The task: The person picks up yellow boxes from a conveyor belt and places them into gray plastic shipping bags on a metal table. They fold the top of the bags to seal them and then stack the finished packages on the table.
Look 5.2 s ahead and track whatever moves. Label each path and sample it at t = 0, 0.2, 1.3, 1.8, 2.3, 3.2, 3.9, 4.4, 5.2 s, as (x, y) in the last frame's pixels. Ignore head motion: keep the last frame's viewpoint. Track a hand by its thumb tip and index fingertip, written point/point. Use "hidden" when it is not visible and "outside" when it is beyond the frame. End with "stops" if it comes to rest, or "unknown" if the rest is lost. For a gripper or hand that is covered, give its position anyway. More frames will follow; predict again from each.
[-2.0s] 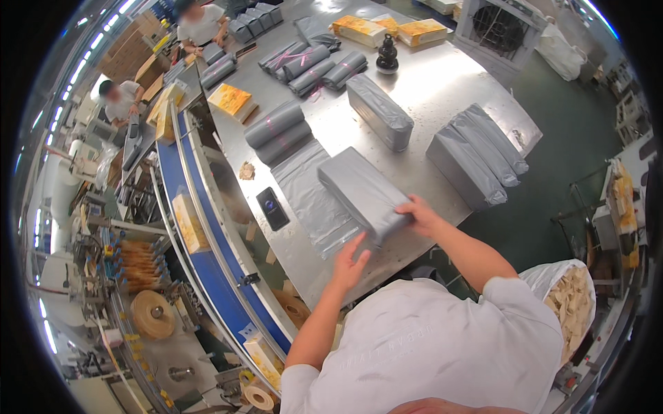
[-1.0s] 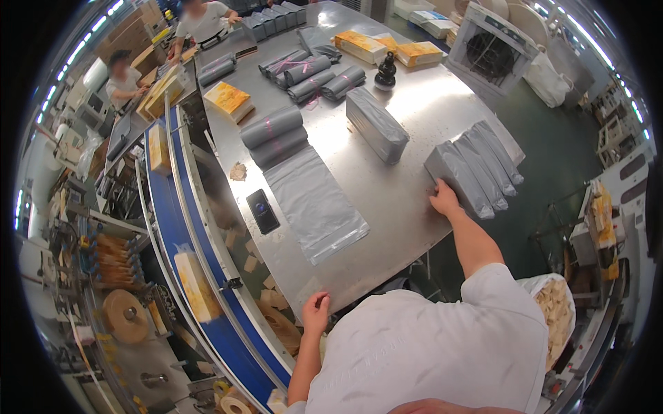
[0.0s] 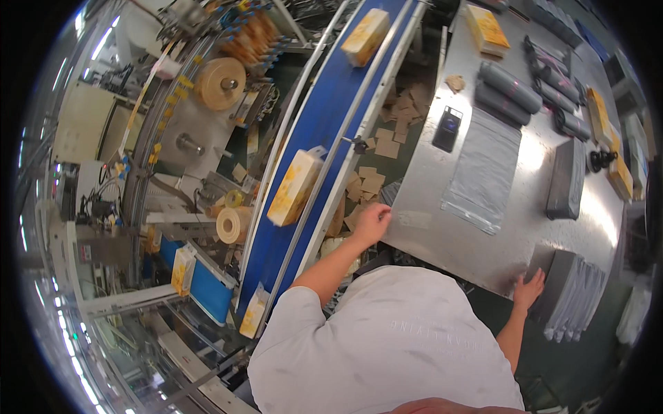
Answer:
yellow floral box: (255, 313) (255, 313) (301, 161) (479, 238) (486, 249) (479, 238) hidden hidden hidden
gray plastic shipping bag: (483, 172) (483, 172) (483, 172) (483, 172) (497, 159) (491, 165) (489, 194) (484, 197) (495, 189)
left hand: (390, 215)/(389, 210) (320, 194)/(314, 185) (284, 174)/(262, 144) (461, 213)/(458, 186) (468, 213)/(475, 198) (450, 199)/(448, 195) (433, 243)/(428, 246) (429, 245)/(428, 244) (436, 230)/(445, 229)
right hand: (523, 276)/(542, 268) (536, 277)/(553, 282) (486, 270)/(502, 260) (470, 246)/(484, 230) (490, 225)/(494, 201) (487, 229)/(488, 228) (453, 249)/(455, 241) (455, 290)/(459, 291) (485, 259)/(482, 254)

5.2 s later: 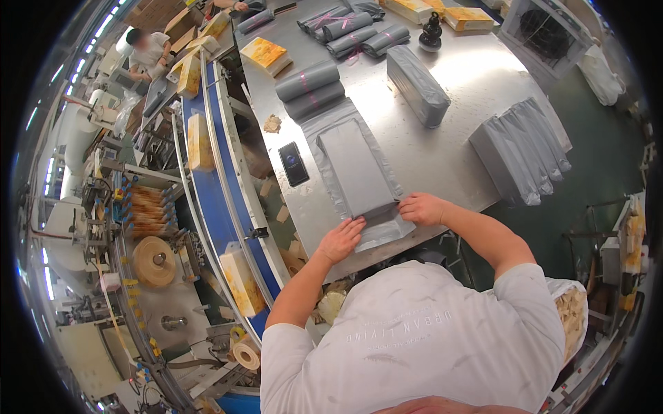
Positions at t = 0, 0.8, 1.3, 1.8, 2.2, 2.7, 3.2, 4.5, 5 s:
gray plastic shipping bag: (357, 171) (364, 160) (483, 174) (488, 166) (484, 171) stops
yellow floral box: hidden hidden hidden hidden (245, 413) (245, 413) (245, 413) (242, 321) (372, 223)
left hand: (354, 241)/(359, 233) (369, 207)/(360, 195) (390, 241)/(393, 234) (362, 255)/(362, 250) (290, 330)/(283, 330) (310, 339)/(304, 347) (307, 335)/(302, 341) (261, 318)/(238, 313) (326, 209)/(318, 191)
right hand: (411, 219)/(405, 218) (382, 192)/(392, 180) (492, 213)/(494, 202) (461, 176)/(472, 161) (452, 187)/(460, 170) (448, 191)/(456, 182) (451, 188)/(459, 179) (443, 208)/(446, 196) (362, 225)/(361, 188)

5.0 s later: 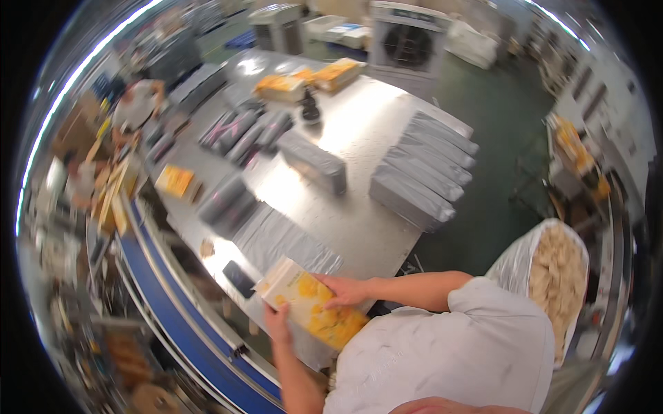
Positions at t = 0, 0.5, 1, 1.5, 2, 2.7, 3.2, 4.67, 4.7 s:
yellow floral box: (314, 305) (341, 272) (331, 245) (332, 274) hidden hidden hidden hidden hidden
gray plastic shipping bag: (285, 242) (285, 242) (278, 241) (278, 258) (333, 280) (308, 258) (324, 275) (313, 262) (313, 262)
left hand: (287, 304)/(273, 291) (299, 279)/(277, 273) (325, 282)/(307, 271) (312, 298)/(302, 296) (351, 331)/(349, 330) (332, 319)/(332, 317) (355, 310)/(344, 305) (323, 304)/(326, 311) (321, 301)/(325, 310)
right hand: (324, 305)/(308, 274) (347, 274)/(342, 269) (336, 263)/(317, 251) (334, 260)/(325, 254) (389, 298)/(391, 296) (333, 319)/(333, 315) (366, 326)/(367, 323) (358, 263)/(361, 268) (355, 260)/(359, 267)

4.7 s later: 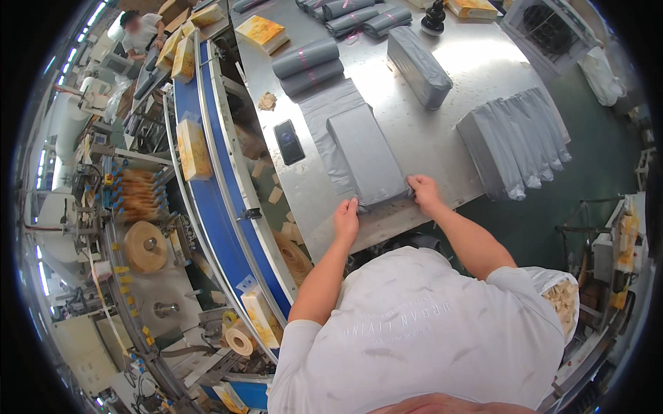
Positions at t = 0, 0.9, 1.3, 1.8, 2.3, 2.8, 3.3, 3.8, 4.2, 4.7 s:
gray plastic shipping bag: (368, 157) (482, 160) (471, 159) stops
yellow floral box: hidden hidden (261, 330) (261, 330) (235, 270) (271, 210) (373, 212) (392, 216) (391, 209) hidden
gray plastic shipping bag: (325, 119) (325, 119) (325, 119) (325, 119) (347, 145) (353, 138) (353, 138) (352, 129) (349, 133) (379, 192)
left hand: (355, 200)/(355, 211) (389, 223)/(391, 217) (362, 227)/(362, 221) (281, 298)/(267, 299) (255, 282)/(236, 281) (281, 231)/(264, 222) (350, 181)/(326, 166) (371, 187)/(359, 171) (363, 202)/(355, 194) (370, 253)/(368, 251)
right hand: (408, 178)/(408, 186) (468, 202)/(470, 185) (434, 169)/(446, 149) (373, 184)/(363, 163) (377, 199)/(376, 173) (371, 215)/(374, 188) (394, 197)/(391, 189) (398, 189)/(383, 169) (398, 175)/(395, 167) (422, 242)/(424, 242)

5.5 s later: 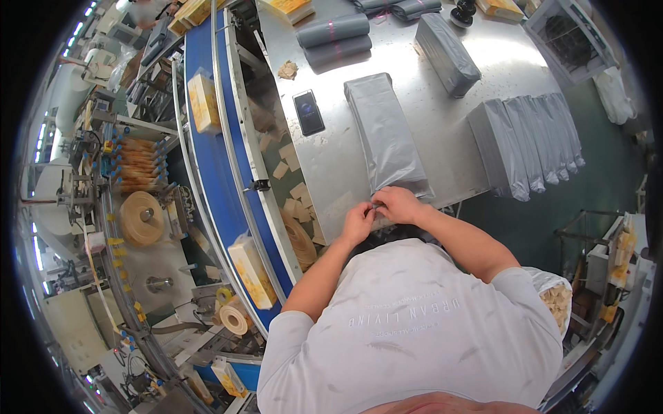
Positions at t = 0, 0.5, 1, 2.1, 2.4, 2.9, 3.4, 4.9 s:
gray plastic shipping bag: (386, 138) (387, 142) (385, 152) (381, 127) (388, 125) (399, 123) (507, 149) (507, 149)
pink ribbon: (422, 5) (422, 5) (422, 5) (422, 5) (422, 5) (422, 5) (422, 5) (410, 11)
left hand: (374, 209)/(374, 210) (381, 215)/(381, 213) (368, 229)/(369, 232) (360, 170)/(355, 181) (355, 164)/(352, 169) (396, 184)/(387, 164) (361, 177)/(349, 155) (357, 173)/(341, 155)
right hand: (379, 209)/(378, 203) (384, 214)/(387, 210) (495, 249)/(496, 247) (412, 153)/(413, 157) (414, 149)/(418, 148) (415, 147)/(424, 138) (435, 187)/(446, 161) (399, 24)/(400, 24)

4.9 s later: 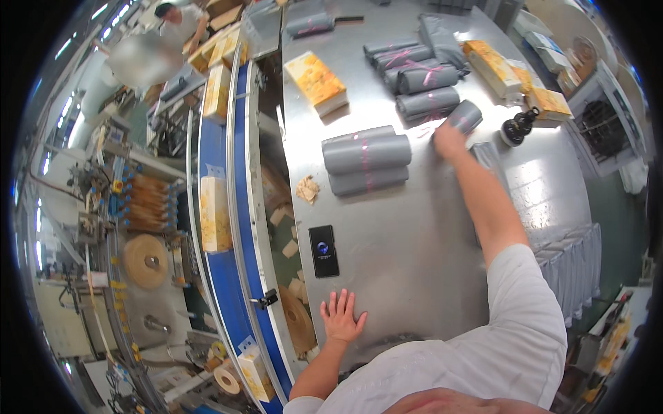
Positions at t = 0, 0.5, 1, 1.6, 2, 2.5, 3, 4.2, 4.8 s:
roll of gray plastic bags: (459, 121) (403, 334) (395, 354) (400, 357) (419, 385) (428, 373) (395, 336) (420, 351) (433, 354)
pink ribbon: (459, 123) (401, 332) (403, 341) (406, 355) (425, 390) (444, 376) (462, 367) hidden hidden
left hand: (364, 314)/(352, 294) (368, 313)/(353, 290) (389, 356)/(397, 324) (391, 342)/(405, 326) (416, 367)/(419, 335) (428, 360)/(417, 328) (379, 320)/(369, 293) (389, 318)/(415, 312) (409, 351)/(412, 331)
right hand: (442, 137)/(444, 135) (417, 332)/(415, 321) (418, 342)/(421, 333) (409, 363)/(414, 351) (430, 385)/(432, 389) (434, 374)/(436, 374) (468, 384)/(470, 383) (429, 343)/(433, 323) (468, 348)/(467, 330)

